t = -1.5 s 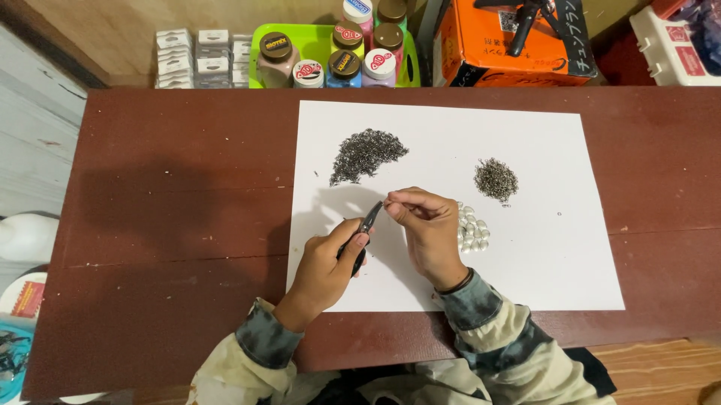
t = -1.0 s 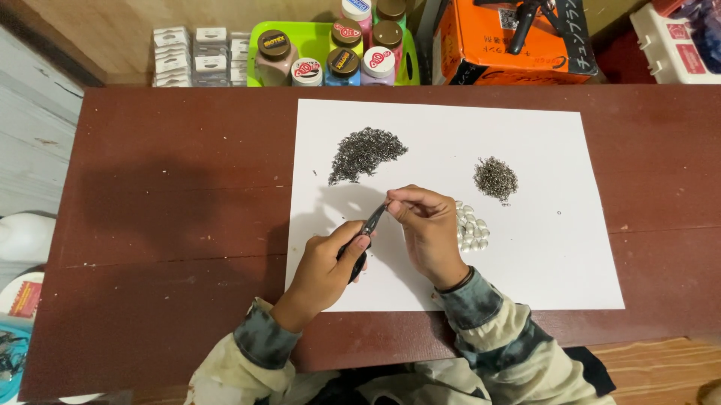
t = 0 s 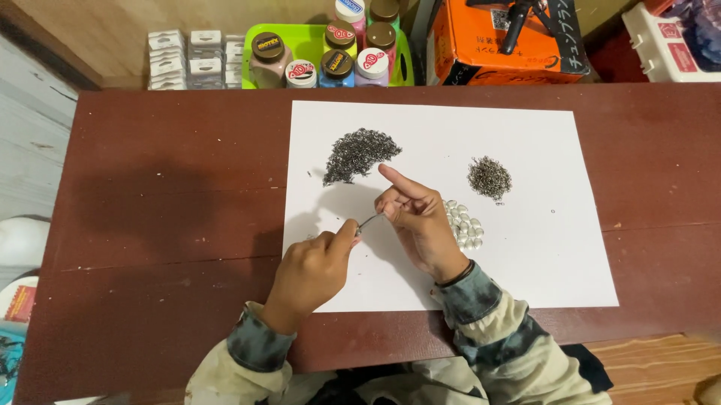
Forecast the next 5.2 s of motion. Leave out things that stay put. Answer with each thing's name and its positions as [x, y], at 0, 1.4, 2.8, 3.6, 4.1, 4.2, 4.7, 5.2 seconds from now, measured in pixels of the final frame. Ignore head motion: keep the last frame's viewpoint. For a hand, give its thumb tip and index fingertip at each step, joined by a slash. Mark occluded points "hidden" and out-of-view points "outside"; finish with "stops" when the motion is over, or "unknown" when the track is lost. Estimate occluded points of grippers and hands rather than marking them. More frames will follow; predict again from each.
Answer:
black-handled pliers: [356, 232] [357, 232] [329, 217] [288, 195] stops
left hand: [352, 237]/[357, 220] [355, 241]/[361, 233] [325, 223]/[334, 220] [286, 197]/[293, 195] stops
right hand: [380, 209]/[385, 167] [382, 207]/[388, 157] [377, 202]/[376, 185] [324, 234]/[326, 233] [330, 248]/[320, 247] [332, 249]/[322, 248] [328, 249]/[326, 250] [336, 245]/[331, 245]

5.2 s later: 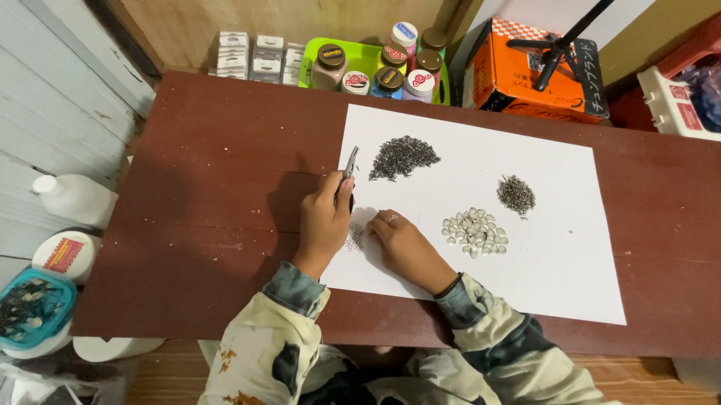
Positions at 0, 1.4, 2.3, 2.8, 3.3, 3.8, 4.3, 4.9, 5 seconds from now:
black-handled pliers: [347, 179] [393, 229] stops
left hand: [345, 180]/[350, 184] [398, 226]/[402, 241] [397, 227]/[395, 243] [394, 223]/[392, 236] [395, 225]/[394, 231] [395, 224]/[395, 234] stops
right hand: [376, 233]/[371, 232] [419, 198]/[419, 202] [418, 208]/[418, 206] [416, 204]/[417, 201] stops

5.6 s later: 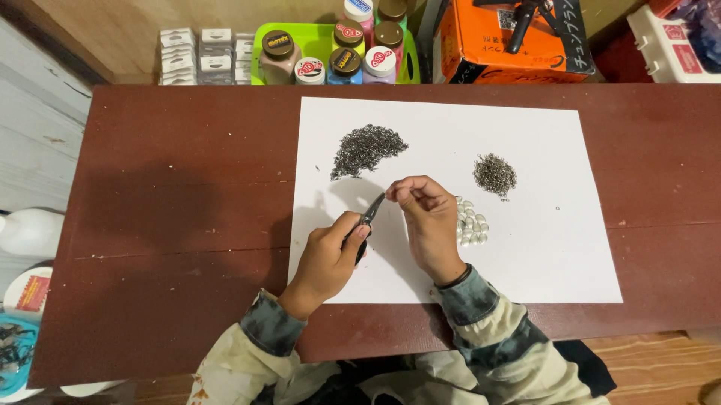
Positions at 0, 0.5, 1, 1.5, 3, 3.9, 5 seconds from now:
left hand: [362, 226]/[367, 236] [361, 225]/[368, 235] [362, 227]/[370, 238] [365, 230]/[372, 243] [369, 235]/[374, 254] stops
right hand: [395, 187]/[395, 186] [391, 193]/[396, 182] [385, 199]/[393, 181] [387, 201]/[396, 176] [391, 202]/[407, 170] [391, 202]/[413, 168] [388, 200]/[385, 202]

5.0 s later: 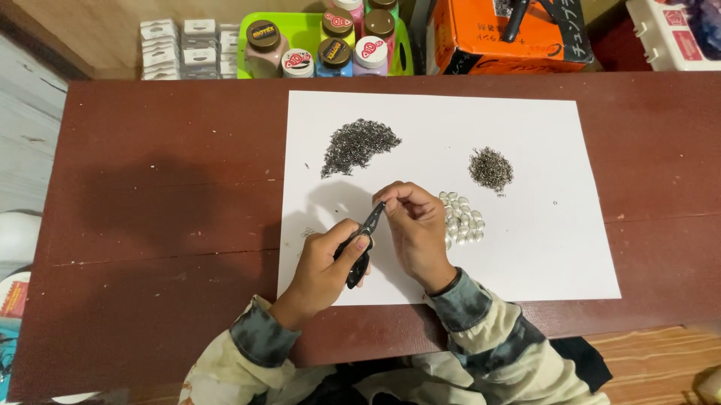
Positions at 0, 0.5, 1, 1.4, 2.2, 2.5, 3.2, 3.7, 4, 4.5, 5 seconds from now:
left hand: [363, 238]/[370, 256] [364, 238]/[366, 261] [364, 238]/[368, 256] [362, 239]/[366, 257] [361, 237]/[366, 248] [365, 238]/[371, 253] [363, 238]/[369, 258] [357, 235]/[360, 243] stops
right hand: [383, 197]/[380, 200] [387, 196]/[387, 196] [390, 199]/[402, 173] [386, 197]/[386, 185] [384, 200]/[390, 198] [386, 205]/[396, 203] [384, 210]/[392, 206] [377, 203]/[381, 201] stops

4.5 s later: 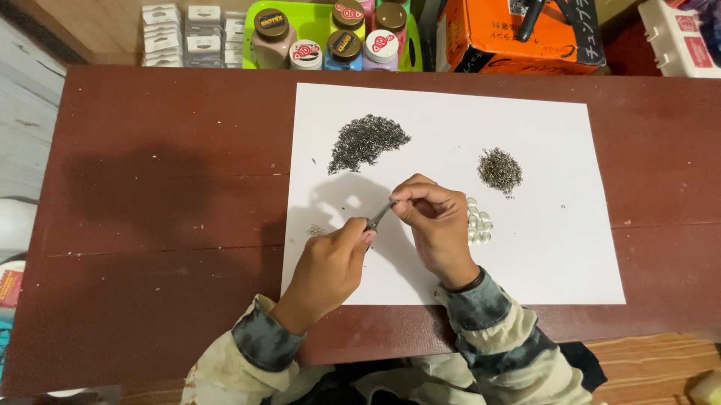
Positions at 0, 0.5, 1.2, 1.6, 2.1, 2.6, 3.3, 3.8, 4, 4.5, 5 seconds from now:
black-handled pliers: [370, 227] [371, 228] [371, 228] [371, 231] [366, 226] [369, 228] [370, 231] [370, 234] [370, 235] [367, 235] [364, 242]
left hand: [367, 234]/[370, 239] [369, 234]/[371, 241] [370, 233]/[373, 240] [368, 234]/[373, 244] [363, 228]/[374, 240] [367, 231]/[375, 242] [370, 234]/[378, 247] [371, 237]/[379, 254] [371, 239]/[380, 256] [368, 236]/[377, 253] [368, 242]/[370, 266]
right hand: [388, 201]/[391, 197] [387, 202]/[389, 196] [387, 202]/[389, 194] [387, 202]/[388, 195] [402, 192]/[405, 189] [399, 198]/[406, 190] [401, 200]/[408, 181] [397, 197]/[406, 175] [398, 199]/[410, 173] [394, 202]/[427, 157] [395, 202]/[423, 160]

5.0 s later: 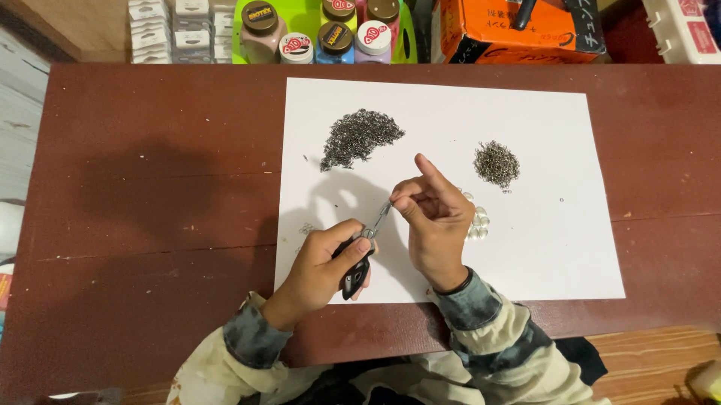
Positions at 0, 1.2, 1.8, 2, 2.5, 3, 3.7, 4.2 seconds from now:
black-handled pliers: [363, 240] [362, 227] [359, 233] [360, 233] [359, 224] [420, 201] [394, 157] [283, 155]
left hand: [367, 239]/[369, 263] [353, 231]/[360, 220] [352, 236]/[355, 249] [357, 234]/[357, 249] [354, 229]/[356, 232] [421, 206]/[426, 215] [410, 153]/[408, 146] [294, 148]/[299, 160]
right hand: [394, 198]/[422, 156] [393, 202]/[417, 141] [389, 200]/[413, 136] [389, 199]/[416, 134] [390, 197]/[419, 133] [460, 177]/[499, 120] [478, 152]/[484, 131] [378, 158]/[379, 147]

